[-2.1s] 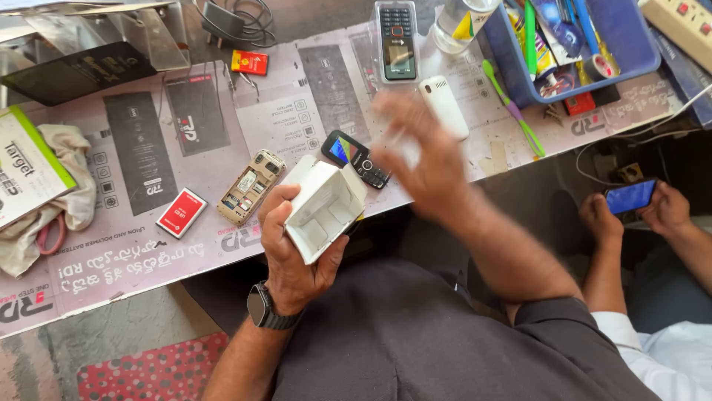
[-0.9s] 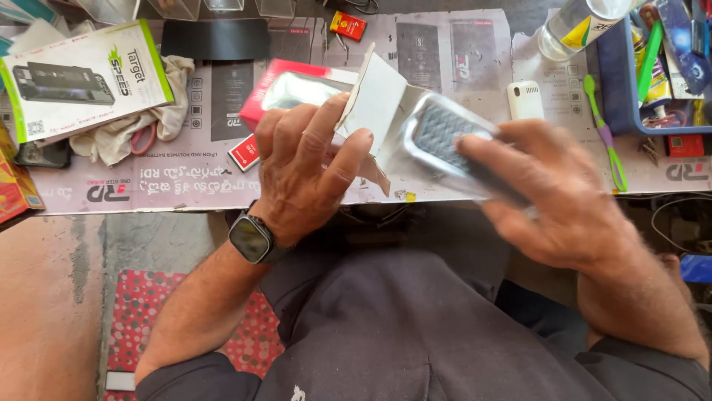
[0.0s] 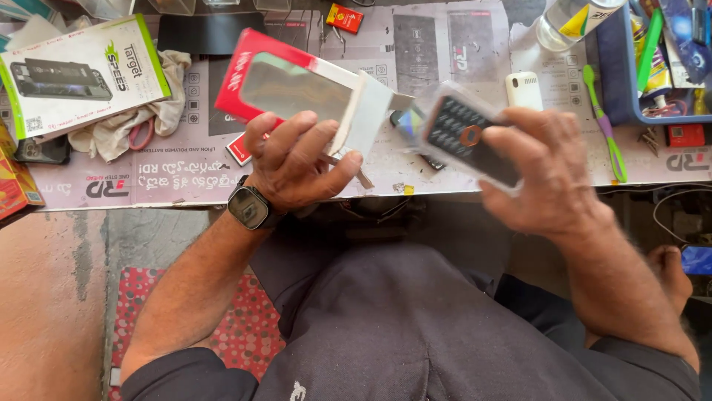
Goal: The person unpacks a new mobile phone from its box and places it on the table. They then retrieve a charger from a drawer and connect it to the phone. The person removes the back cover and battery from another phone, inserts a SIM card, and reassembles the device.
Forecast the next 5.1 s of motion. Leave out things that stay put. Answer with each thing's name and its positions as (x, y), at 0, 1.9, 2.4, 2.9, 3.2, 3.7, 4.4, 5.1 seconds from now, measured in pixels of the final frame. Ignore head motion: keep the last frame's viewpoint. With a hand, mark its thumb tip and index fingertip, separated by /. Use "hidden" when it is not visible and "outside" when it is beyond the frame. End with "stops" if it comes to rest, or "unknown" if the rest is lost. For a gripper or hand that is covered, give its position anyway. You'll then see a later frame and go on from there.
red and white phone box: (306, 98) (387, 124) (387, 124) (387, 122) (389, 93) (374, 103) (352, 115) (383, 113)
black and orange phone in clear tray: (473, 139) hidden (492, 65) (507, 84) (497, 85) (483, 84) (478, 78) (473, 91)
left hand: (350, 152)/(359, 154) (398, 83)/(379, 74) (333, 104)/(358, 9) (325, 108)/(390, 47) (336, 114)/(388, 32) (349, 155)/(278, 92) (360, 153)/(279, 140) (390, 177)/(364, 102)

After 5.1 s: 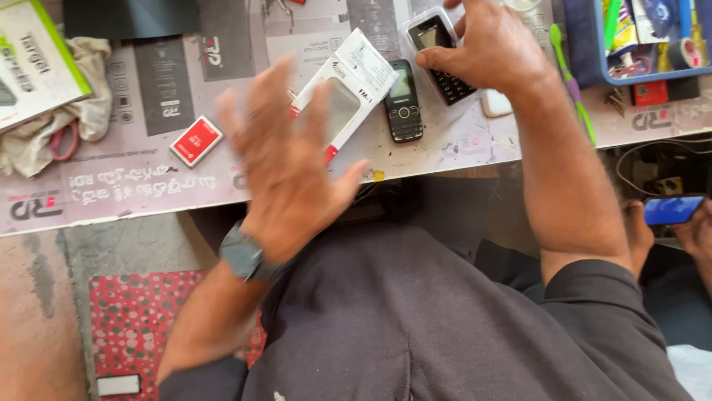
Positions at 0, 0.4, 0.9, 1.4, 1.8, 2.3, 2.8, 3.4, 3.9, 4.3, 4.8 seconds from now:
red and white phone box: (343, 98) (391, 45) (362, 105) (376, 110) (369, 106) (364, 104) (359, 107) (345, 110) (347, 131) (335, 138) (345, 134)
black and orange phone in clear tray: (442, 58) (443, 47) (478, 22) (467, 25) (469, 13) (508, 0) (479, 15) (430, 66) (388, 70) (364, 86) (315, 124)
left hand: (359, 166)/(318, 88) (390, 99)/outside (393, 138)/(337, 78) (403, 132)/(348, 84) (413, 143)/(347, 98) (357, 138)/(354, 80) (403, 144)/(333, 63) (407, 149)/(324, 56) (391, 146)/(344, 64) (383, 132)/(336, 74) (354, 147)/(318, 86)
right hand: (425, 59)/(454, 15) (424, 48)/outside outside outside outside outside outside (439, 49)/outside (373, 84)/(437, 45) (348, 139)/(389, 79) outside

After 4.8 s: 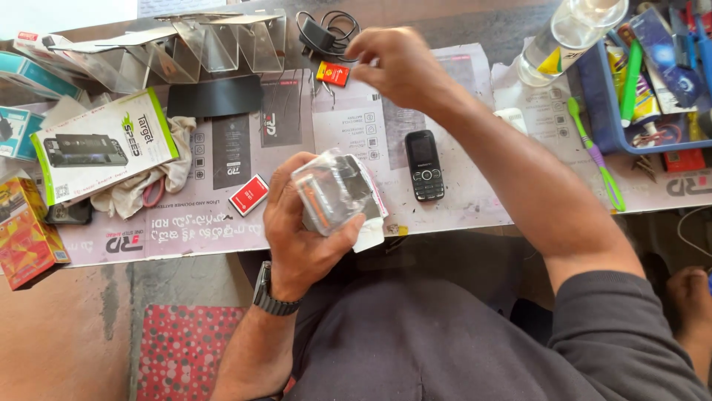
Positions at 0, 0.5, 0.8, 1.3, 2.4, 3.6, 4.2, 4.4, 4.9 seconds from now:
red and white phone box: (350, 200) (354, 189) (355, 192) (358, 205) (378, 178) (358, 148) stops
black and orange phone in clear tray: (328, 192) (323, 180) (320, 183) (322, 185) (383, 176) (345, 149) stops
orange-red and yellow battery: (333, 74) (348, 96) (389, 157) (355, 187) hidden hidden hidden hidden hidden
black charger with cable: (323, 37) hidden hidden hidden (325, 27) (555, 304) (519, 307) (502, 303) (407, 269)
left hand: (358, 211)/(329, 165) (358, 204)/(324, 159) (360, 205)/(326, 159) (364, 207)/(331, 160) (379, 217)/(374, 165) (365, 310)/(385, 276) (352, 333)/(374, 347) (421, 327)/(442, 341) (374, 279)/(389, 264)
right hand: (356, 68)/(354, 50) (358, 100)/(355, 89) (402, 161)/(405, 139) (354, 176)/(365, 170) (333, 29)/(337, 12) (594, 285)/(549, 275) (588, 333)/(477, 262) outside/(577, 233) (449, 320)/(407, 256)

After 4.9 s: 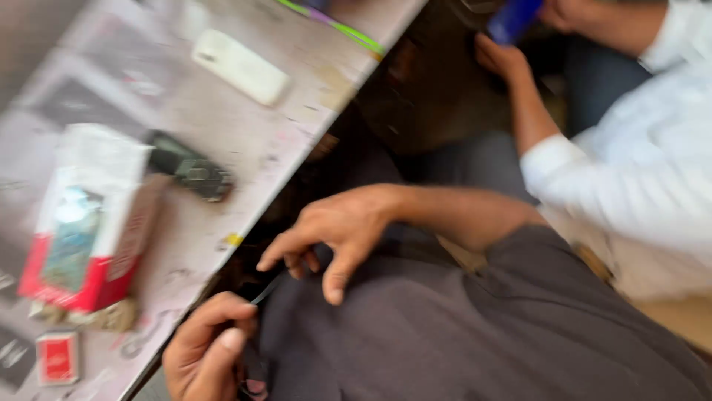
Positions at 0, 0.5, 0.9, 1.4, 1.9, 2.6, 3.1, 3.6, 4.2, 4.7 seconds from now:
black charger with cable: (265, 292) (244, 280) (247, 247) (402, 253) (322, 223) (322, 258) (347, 267) (346, 266) (339, 264) (338, 278)
wooden drawer: hidden (213, 265) (214, 268) (216, 272) (178, 318) (207, 307) (220, 314) (235, 308) stops
blue smartphone with dark screen: hidden hidden hidden hidden hidden hidden hidden hidden (305, 209) (124, 222)
left hand: (242, 322)/(251, 294) (186, 315)/(187, 310) (177, 300)/(179, 286) (185, 291)/(200, 285) (208, 350)/(221, 329) outside/(143, 399) (235, 349)/(218, 333) (273, 198)/(261, 185) (285, 230)/(280, 225) (95, 247)/(97, 224)
right hand: (334, 308)/(267, 272) (283, 298)/(286, 321) (306, 262)/(209, 296) (491, 220)/(338, 266) (316, 254)/(275, 253) (296, 263)/(286, 261) (320, 269)/(303, 265) (316, 262)/(304, 254) (315, 257)/(302, 253) (316, 278)/(305, 277)

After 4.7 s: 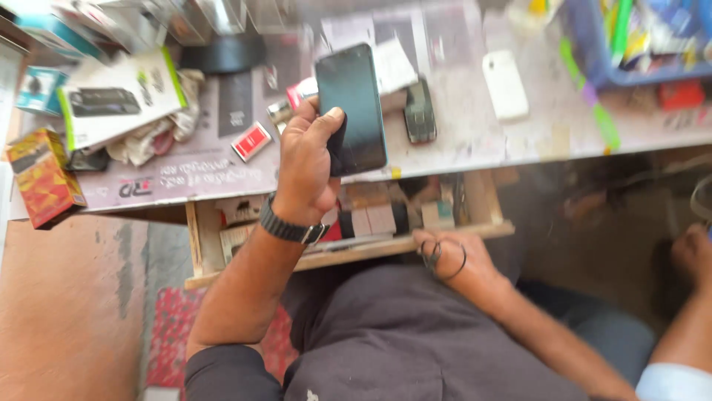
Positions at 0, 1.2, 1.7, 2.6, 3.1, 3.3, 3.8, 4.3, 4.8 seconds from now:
black charger with cable: (442, 258) (440, 259) (440, 264) (505, 209) (489, 218) (454, 273) (455, 227) (429, 217) (387, 230)
wooden drawer: (350, 228) (350, 228) (350, 228) (350, 228) (350, 228) (350, 228) (322, 201) (338, 211) hidden
blue smartphone with dark screen: (350, 109) (337, 41) (405, 230) (416, 208) (416, 208) (416, 208) (416, 208) hidden hidden
left hand: (333, 110)/(341, 99) (259, 21)/outside (389, 240)/(379, 230) (325, 216)/(379, 202) (338, 201)/(377, 222) (322, 322)/(319, 333) (285, 234)/(269, 238) (303, 216)/(290, 224) (390, 243)/(383, 209)
right hand: (424, 246)/(416, 239) (429, 255)/(426, 253) (427, 258)/(419, 251) (457, 221)/(438, 228) (441, 225)/(425, 241) (427, 281)/(438, 285) (421, 227)/(424, 221) (395, 219)/(402, 216) (384, 241)/(392, 235)

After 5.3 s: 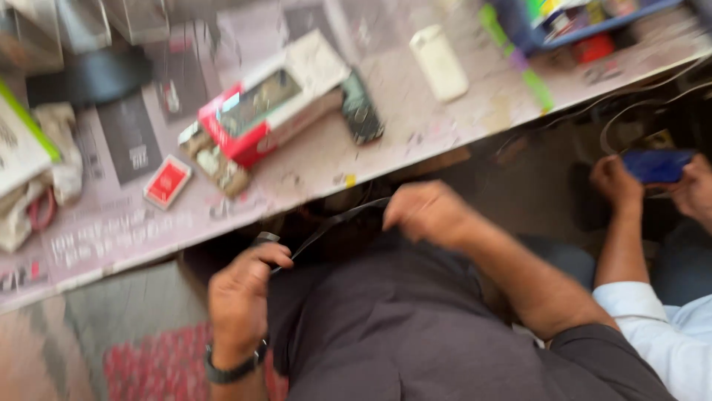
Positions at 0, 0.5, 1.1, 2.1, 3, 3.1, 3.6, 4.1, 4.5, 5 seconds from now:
black charger with cable: (334, 221) (333, 259) (324, 226) (316, 301) (339, 284) (356, 297) (297, 237) (379, 264) (339, 240) (338, 209)
left hand: (262, 270)/(275, 279) (200, 297)/(220, 281) (255, 372)/(264, 387) outside (347, 291)/(333, 282) (352, 314)/(342, 311) (315, 258)/(316, 235) (325, 239)/(304, 239) (274, 230)/(302, 245) (302, 190)/(319, 195)
right hand: (391, 214)/(391, 228) (439, 241)/(432, 238) (426, 184)/(417, 180) (378, 263)/(375, 266) (372, 316)/(371, 299) (374, 292)/(377, 275) (344, 289)/(338, 276) (395, 275)/(361, 244) (359, 260)/(343, 228) (340, 226)/(320, 185)

